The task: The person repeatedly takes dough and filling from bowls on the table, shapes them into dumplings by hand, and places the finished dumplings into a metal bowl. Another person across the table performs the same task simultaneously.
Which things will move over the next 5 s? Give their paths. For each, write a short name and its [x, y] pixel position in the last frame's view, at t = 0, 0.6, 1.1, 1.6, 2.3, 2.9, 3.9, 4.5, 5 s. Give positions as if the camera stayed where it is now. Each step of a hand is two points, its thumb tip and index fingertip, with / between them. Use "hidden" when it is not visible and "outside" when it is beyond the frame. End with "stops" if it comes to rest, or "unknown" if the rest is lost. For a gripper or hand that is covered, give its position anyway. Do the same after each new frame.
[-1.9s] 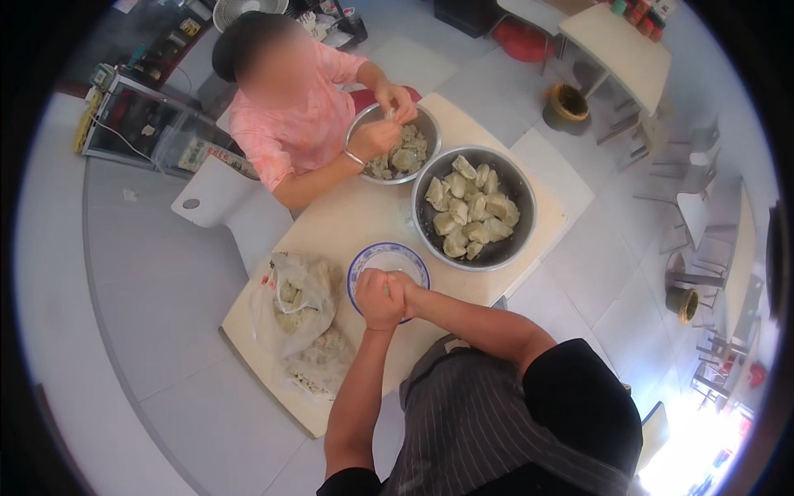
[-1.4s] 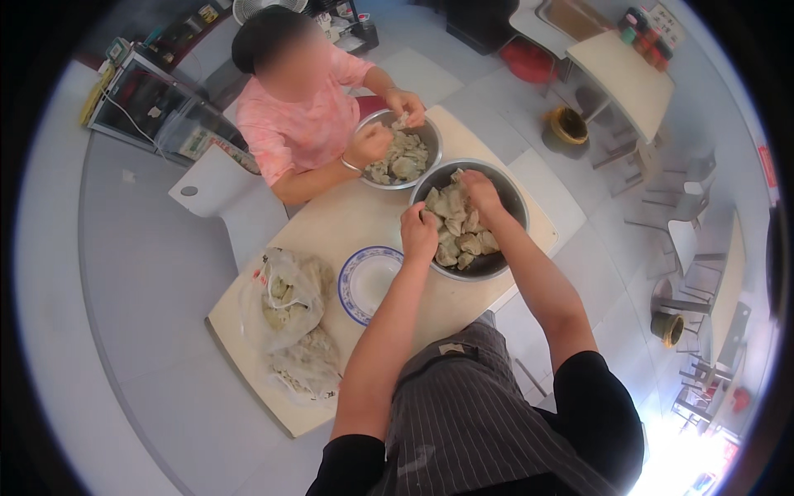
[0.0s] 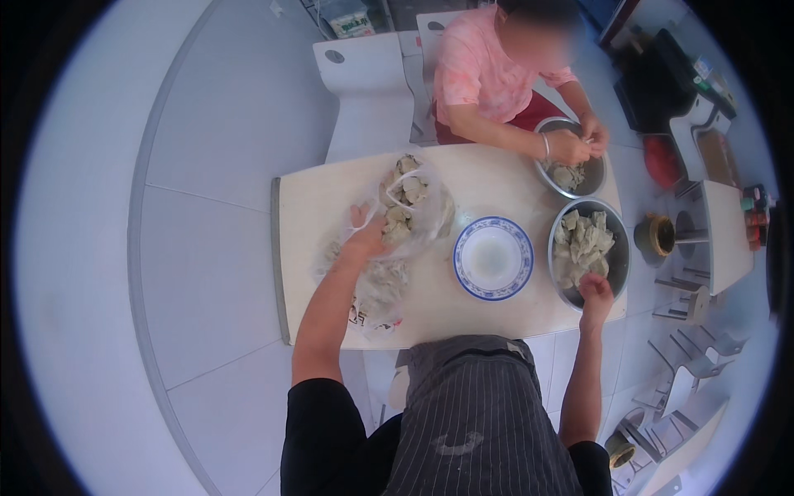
handful of pale dough-like pieces: hidden hidden hidden hidden [418, 229] [486, 246] [494, 261] [483, 264] [491, 251]
left hand: [387, 248]/[382, 225] [384, 238]/[385, 221] [413, 231]/[412, 214] [395, 240]/[409, 208] [420, 250]/[410, 214] [504, 245]/[485, 229] [516, 257]/[511, 256] [501, 259]/[501, 254] [505, 252]/[505, 243]
right hand: [588, 283]/[587, 277] [583, 285]/[582, 279] [559, 279]/[557, 273] [547, 292]/[545, 285] [445, 235]/[443, 215] [506, 243]/[497, 235] [497, 253]/[490, 253] [479, 249]/[469, 253] [487, 247]/[477, 255]

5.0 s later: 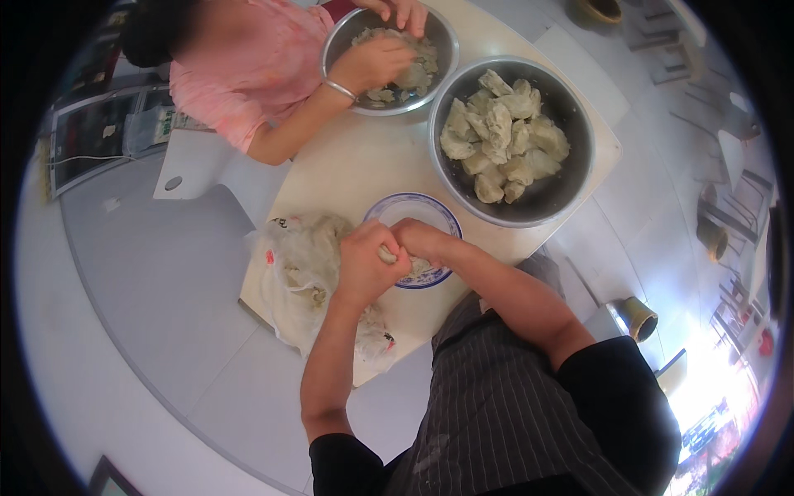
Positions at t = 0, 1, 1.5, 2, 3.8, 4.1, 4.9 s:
handful of pale dough-like pieces: [391, 255] [410, 268] [415, 283] [402, 282] [400, 271] [400, 269] [406, 264]
left hand: [400, 251]/[387, 250] [423, 267]/[413, 259] [430, 279]/[418, 276] [407, 259]/[404, 264] [409, 250]/[406, 259] [425, 262]/[416, 264] [413, 256]/[409, 261]
right hand: [388, 246]/[391, 254] [393, 227]/[380, 237] [399, 243]/[383, 262] [384, 281]/[385, 269] [384, 240]/[372, 249] [383, 229]/[366, 256] [382, 230]/[365, 253]

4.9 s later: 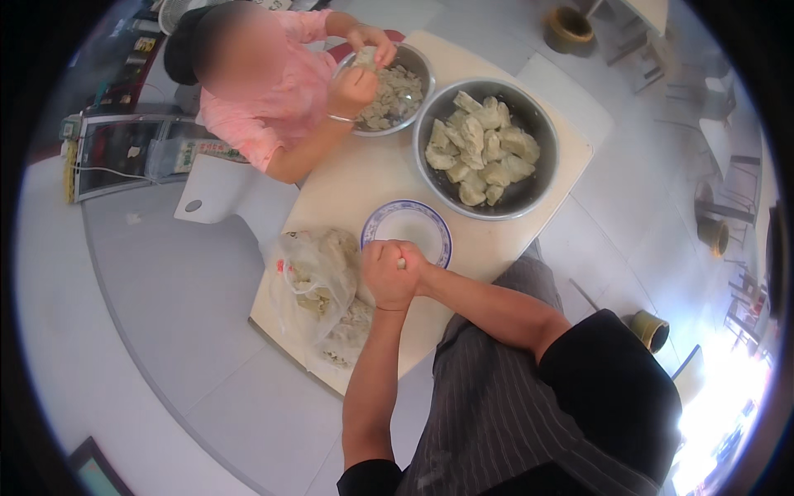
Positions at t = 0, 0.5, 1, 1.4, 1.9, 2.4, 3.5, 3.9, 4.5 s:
handful of pale dough-like pieces: [401, 263] [393, 264] [388, 269] [385, 269] [384, 261] [467, 168] hidden hidden hidden
left hand: [405, 250]/[401, 253] [403, 246]/[400, 254] [395, 249]/[393, 259] [394, 251]/[390, 261] [393, 245]/[388, 255] [449, 164]/[444, 155] [428, 260]/[428, 260] [422, 274]/[425, 271] [421, 286]/[421, 281]
right hand: [380, 237]/[366, 258] [375, 242]/[362, 256] [370, 248]/[359, 258] [368, 249]/[359, 258] [370, 245]/[361, 253] [485, 145]/[473, 150] [537, 171]/[533, 162] [496, 189]/[492, 182] [472, 216]/[460, 202]

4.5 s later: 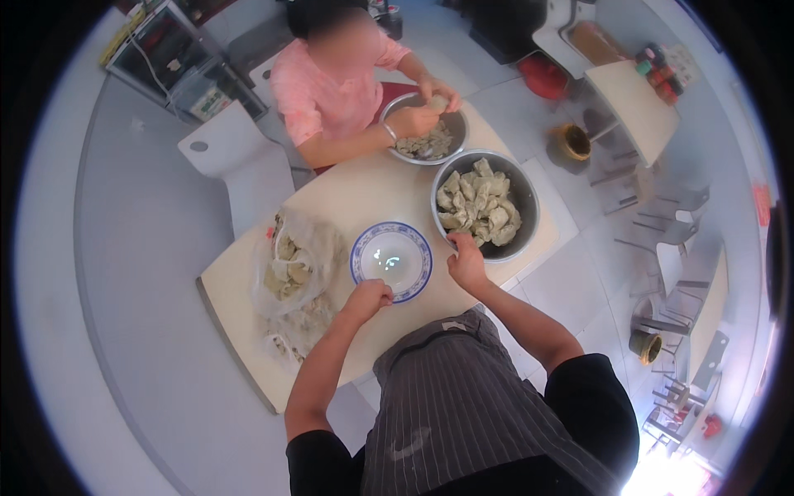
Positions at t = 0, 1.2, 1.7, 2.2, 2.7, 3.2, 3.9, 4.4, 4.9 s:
left hand: [388, 303]/[389, 299] [306, 250]/[304, 243] [318, 265]/[293, 248] [318, 266]/[302, 254] [300, 263]/[288, 259] [289, 250]/[284, 240] [311, 268]/[308, 264] [313, 266]/[302, 255] [288, 275]/[275, 269]
right hand: [455, 256]/[450, 240] [470, 264]/[462, 259] [473, 259]/[466, 253] [473, 259]/[467, 254] [472, 260]/[465, 256] [472, 261]/[466, 257] [470, 260]/[464, 258] stops

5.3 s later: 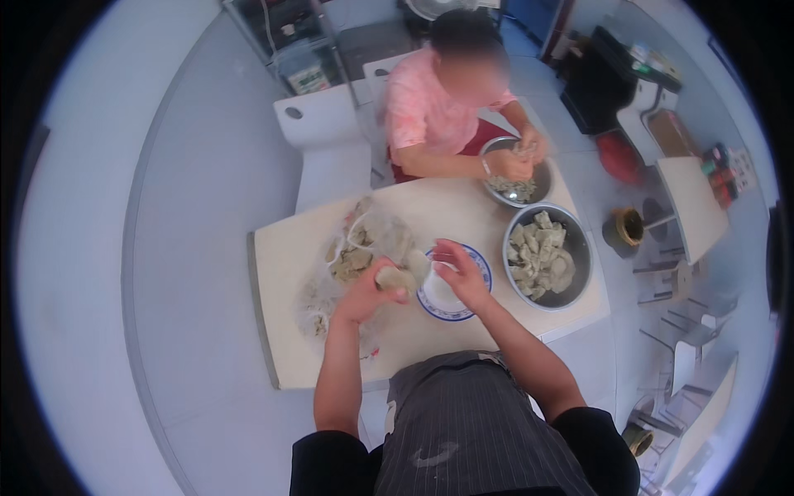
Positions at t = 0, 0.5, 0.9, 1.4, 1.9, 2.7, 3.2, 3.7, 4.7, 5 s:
handful of pale dough-like pieces: [401, 275] [445, 280] [453, 283] [450, 279] [446, 273] [492, 264] [530, 279] [529, 286] [519, 293] [519, 295]
left hand: [402, 289]/[397, 271] [450, 292]/[444, 273] [449, 291]/[453, 273] [450, 279]/[445, 276] [424, 265]/[420, 269] [427, 266]/[427, 260] [444, 255]/[449, 278] [438, 253]/[443, 271] [457, 271]/[458, 269] [445, 263]/[448, 278]
right hand: [440, 267]/[438, 256] [457, 257]/[451, 259] [458, 263]/[453, 261] [461, 260]/[454, 265] [452, 266]/[458, 266] [502, 261]/[504, 260] [540, 277]/[543, 276] [539, 283]/[542, 282] [529, 291]/[532, 290] [527, 294]/[531, 292]

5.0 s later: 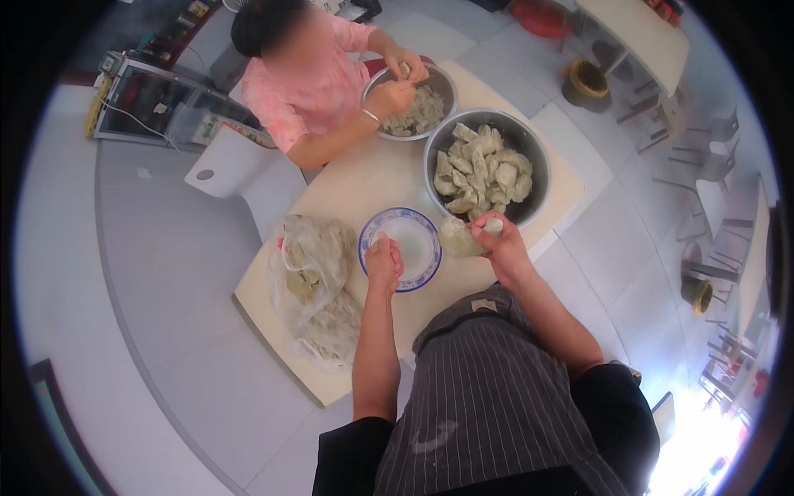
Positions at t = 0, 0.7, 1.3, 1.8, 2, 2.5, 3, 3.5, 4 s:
handful of pale dough-like pieces: [465, 236] [463, 241] [467, 239] [467, 239] [468, 240] [469, 217] [395, 258] [397, 251] [405, 243]
left hand: [384, 235]/[395, 246] [372, 231]/[383, 247] [372, 231]/[382, 249] [371, 235]/[378, 251] [376, 234]/[383, 245] [441, 201]/[438, 194] [399, 248]/[393, 252] [400, 259]/[394, 263] [367, 258]/[360, 264]
right hand: [473, 230]/[478, 226] [471, 234]/[475, 229] [476, 234]/[480, 228] [474, 236]/[477, 229] [476, 236]/[480, 229] [465, 211]/[472, 203] [390, 230]/[391, 238] [391, 230]/[388, 239] [397, 222]/[393, 224]

